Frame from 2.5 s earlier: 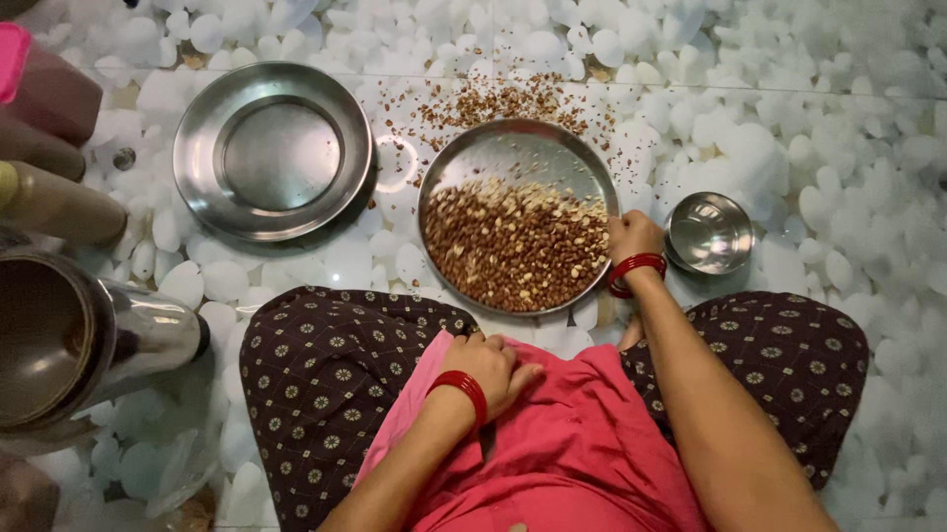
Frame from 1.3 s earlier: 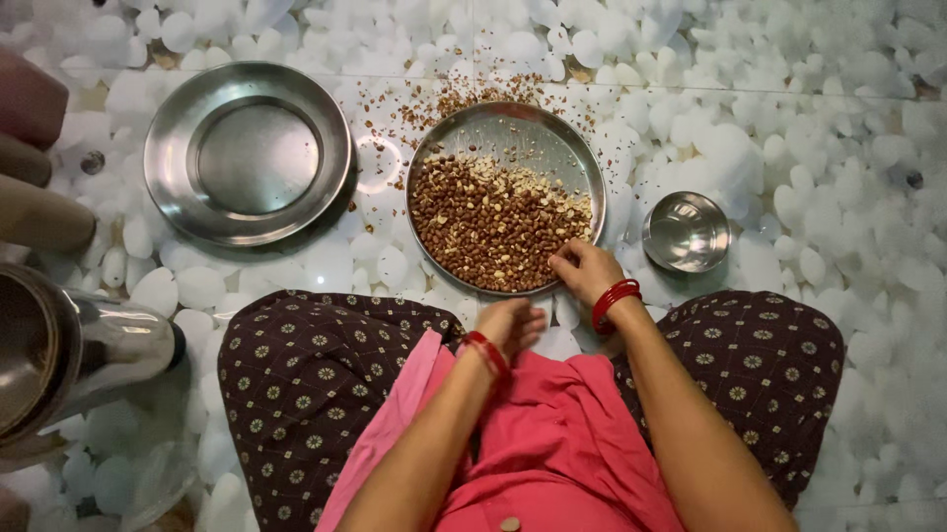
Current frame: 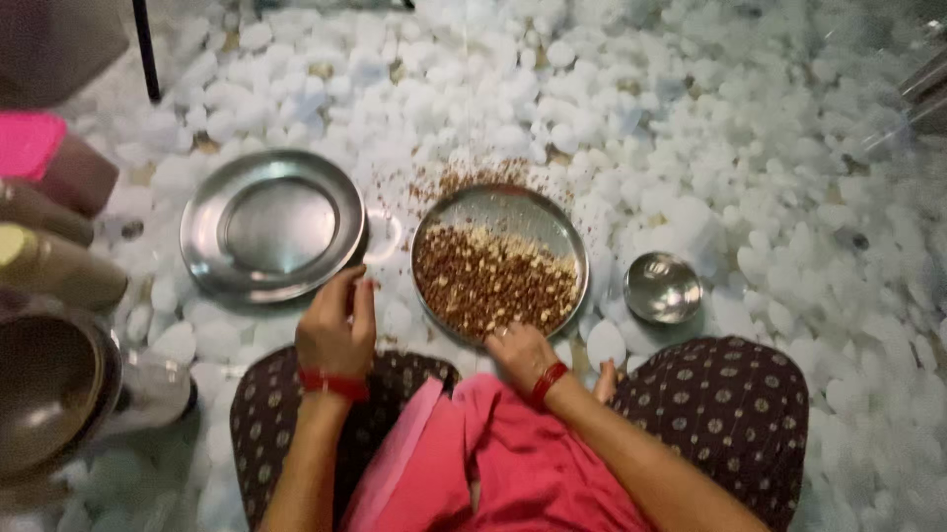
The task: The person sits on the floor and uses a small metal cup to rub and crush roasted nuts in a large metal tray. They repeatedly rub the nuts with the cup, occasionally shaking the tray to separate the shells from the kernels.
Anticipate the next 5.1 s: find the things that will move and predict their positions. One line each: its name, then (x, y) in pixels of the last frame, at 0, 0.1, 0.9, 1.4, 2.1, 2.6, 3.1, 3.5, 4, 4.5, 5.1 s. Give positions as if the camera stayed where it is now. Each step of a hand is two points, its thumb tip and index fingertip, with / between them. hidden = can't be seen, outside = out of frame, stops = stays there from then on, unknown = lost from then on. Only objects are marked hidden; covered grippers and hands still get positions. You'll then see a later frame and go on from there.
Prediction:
left hand: (369, 280)/(364, 269) (387, 280)/(383, 292) (400, 248)/(399, 261) (421, 228)/(416, 225) (420, 222)/(424, 210) (422, 218)/(421, 216) (426, 225)/(422, 229) (431, 236)/(424, 238) (435, 237)/(428, 243) (436, 247)/(427, 255) (435, 248)/(425, 255)
right hand: (502, 339)/(503, 345) (507, 342)/(507, 344) (509, 365)/(508, 354) (481, 346)/(481, 342) (471, 341)/(458, 329) (482, 340)/(464, 325) (491, 304)/(487, 296) (534, 249)/(537, 244) (523, 240)/(533, 243) (567, 189)/(567, 179) (523, 234)/(522, 230)

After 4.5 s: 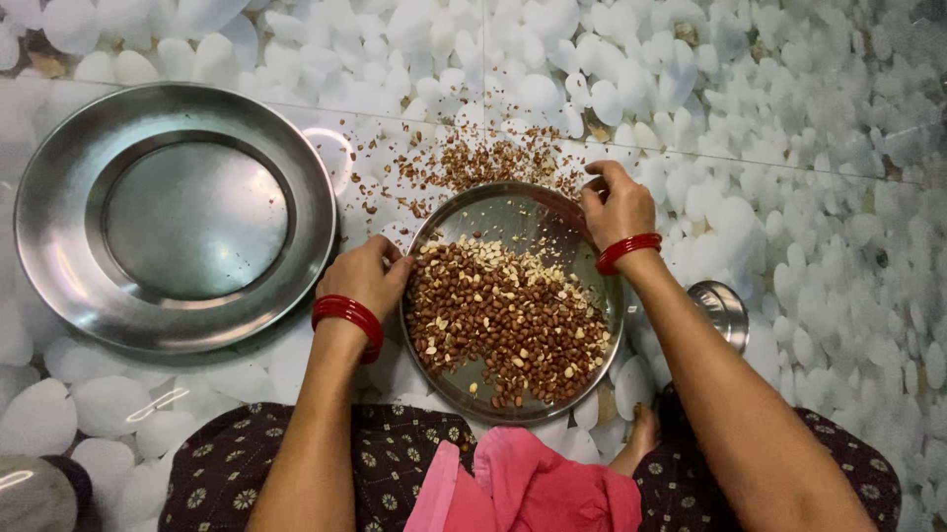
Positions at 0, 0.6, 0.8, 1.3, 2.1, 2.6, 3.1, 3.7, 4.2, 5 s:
right hand: (584, 189)/(585, 175) (522, 244)/(521, 237) (509, 234)/(514, 240) (588, 176)/(581, 152) (600, 270)/(614, 258) (609, 249)/(614, 241) (574, 269)/(573, 264) (585, 246)/(589, 249) (567, 236)/(587, 211) (514, 251)/(549, 190)

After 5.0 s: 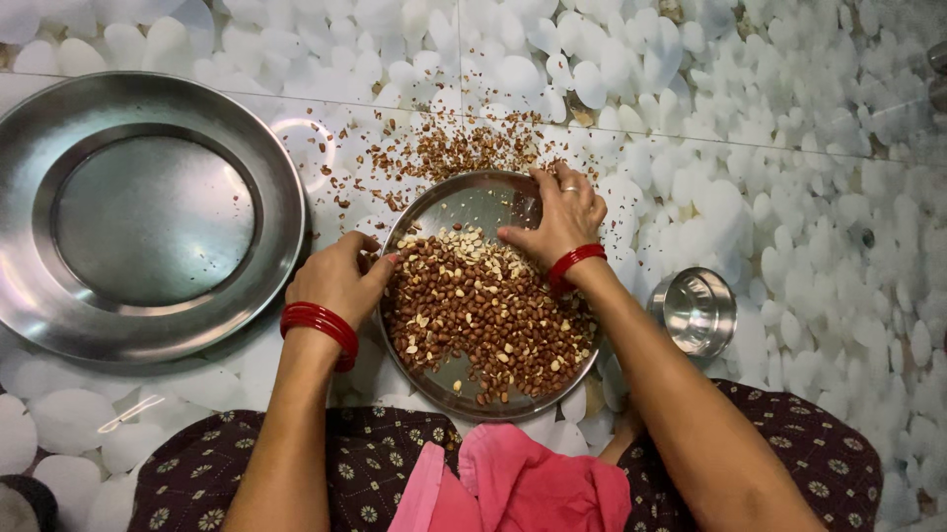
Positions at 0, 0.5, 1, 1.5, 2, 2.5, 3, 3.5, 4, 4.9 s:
small steel cup: (692, 312) (692, 312) (692, 312) (692, 312) (692, 312) (692, 312) (692, 312) (692, 312) (692, 312) (558, 305)
left hand: (395, 257)/(369, 255) (391, 255)/(363, 255) (364, 244)/(365, 245) (368, 245)/(363, 247) (371, 243)/(359, 243) (377, 244)/(359, 243) (381, 249)/(359, 248) (383, 250)/(361, 245) (424, 361)/(412, 342) (403, 331)/(393, 321)
right hand: (503, 238)/(539, 172) (536, 196)/(558, 180) (569, 170)/(567, 155) (414, 326)/(408, 305) (487, 287)/(486, 277) (479, 299)/(489, 298) (521, 300)/(526, 306) (521, 284)/(519, 292) (604, 273)/(620, 248) (518, 333)/(557, 255)

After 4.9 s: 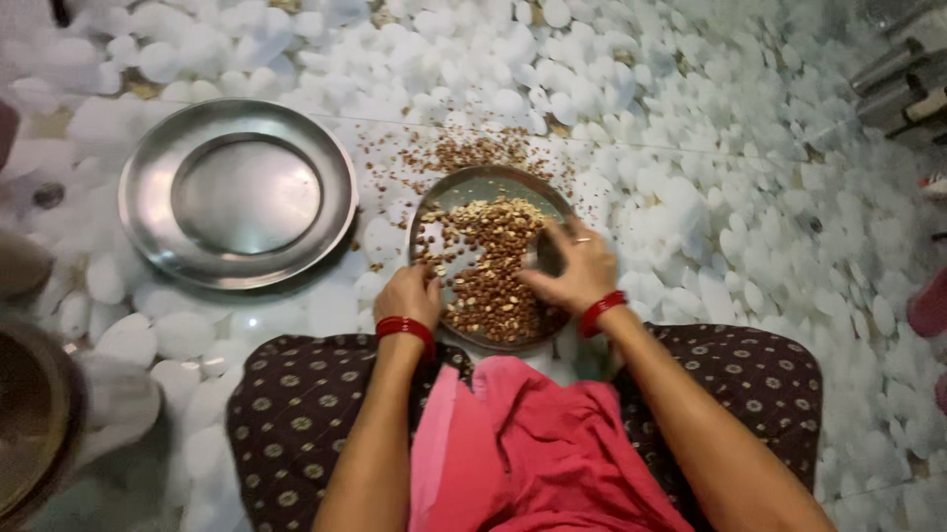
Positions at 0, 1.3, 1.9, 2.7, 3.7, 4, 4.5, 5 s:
small steel cup: (550, 251) (484, 250) (485, 244) (485, 232) (467, 230) (494, 267) (496, 267) (487, 258)
left hand: (436, 280)/(429, 276) (465, 231)/(461, 246) (492, 227)/(479, 249) (480, 197)/(472, 220) (463, 181)/(455, 217) (531, 241)/(511, 260) (493, 233)/(485, 256) (484, 235)/(467, 260)
right hand: (523, 279)/(549, 221) (472, 304)/(464, 244) (475, 307)/(494, 243) (465, 276)/(481, 225) (456, 276)/(470, 241) (504, 327)/(518, 250) (485, 313)/(485, 252) (467, 322)/(472, 258)

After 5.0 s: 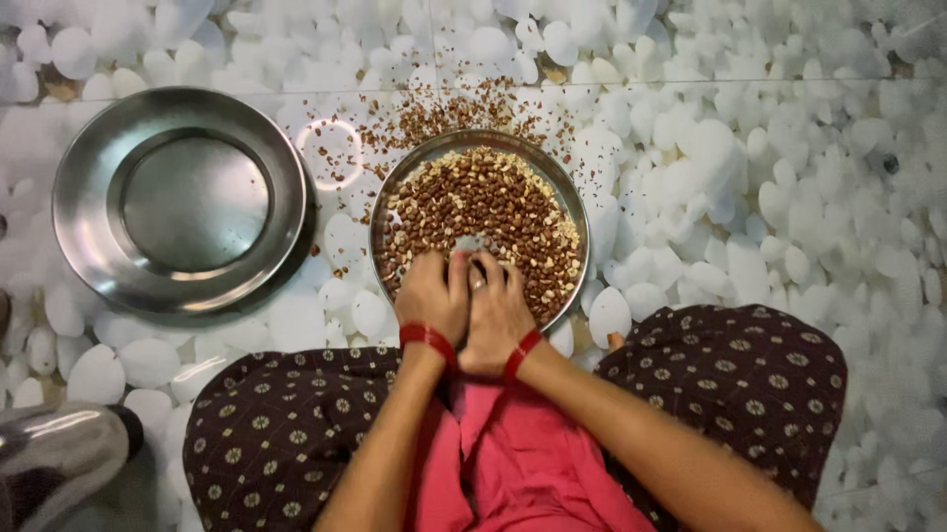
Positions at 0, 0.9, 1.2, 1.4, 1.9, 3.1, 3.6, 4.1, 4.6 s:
small steel cup: (468, 272) (505, 232) (577, 261) (569, 258) (581, 256) (553, 250) (540, 262) (451, 271) (462, 289)
left hand: (459, 249)/(447, 272) (432, 235)/(400, 227) (413, 293)/(415, 268) (468, 300)/(451, 280) (493, 363)/(492, 360) (396, 241)/(397, 221) (461, 319)/(436, 284) (471, 232)/(444, 224) (501, 290)/(465, 254)
right hand: (450, 343)/(453, 268) (485, 256)/(503, 194) (615, 221)/(582, 222) (609, 212)/(579, 213) (631, 209)/(576, 208) (578, 221)/(550, 221) (554, 247)/(532, 229) (433, 332)/(437, 293) (426, 342)/(425, 274)

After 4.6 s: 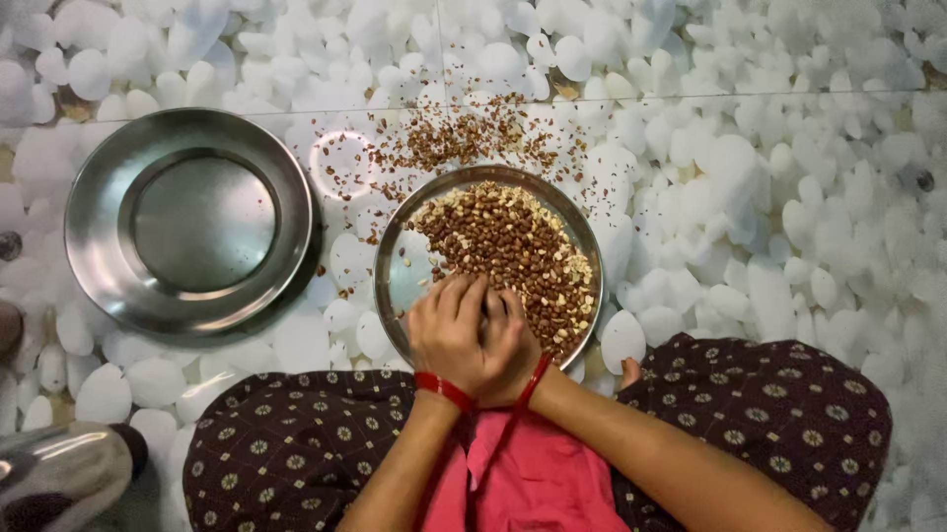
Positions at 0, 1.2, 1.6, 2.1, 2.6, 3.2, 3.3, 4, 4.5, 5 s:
small steel cup: (476, 315) (517, 337) (492, 259) (486, 280) (563, 259) (601, 259) (598, 254) (579, 258) (586, 249) (585, 245)
left hand: (516, 318)/(480, 279) (551, 336)/(524, 302) (516, 234)/(490, 243) (511, 256)/(483, 237) (462, 348)/(450, 324) (547, 339)/(556, 329) (519, 341)/(517, 326) (498, 341)/(499, 335) (507, 325)/(507, 317) (529, 326)/(523, 321)
right hand: (440, 367)/(440, 298) (481, 383)/(490, 316) (460, 321)/(463, 256) (462, 341)/(458, 269) (548, 287)/(577, 200) (595, 274)/(623, 199) (590, 275)/(620, 198) (562, 283)/(599, 203) (565, 278)/(608, 197) (562, 279)/(607, 193)

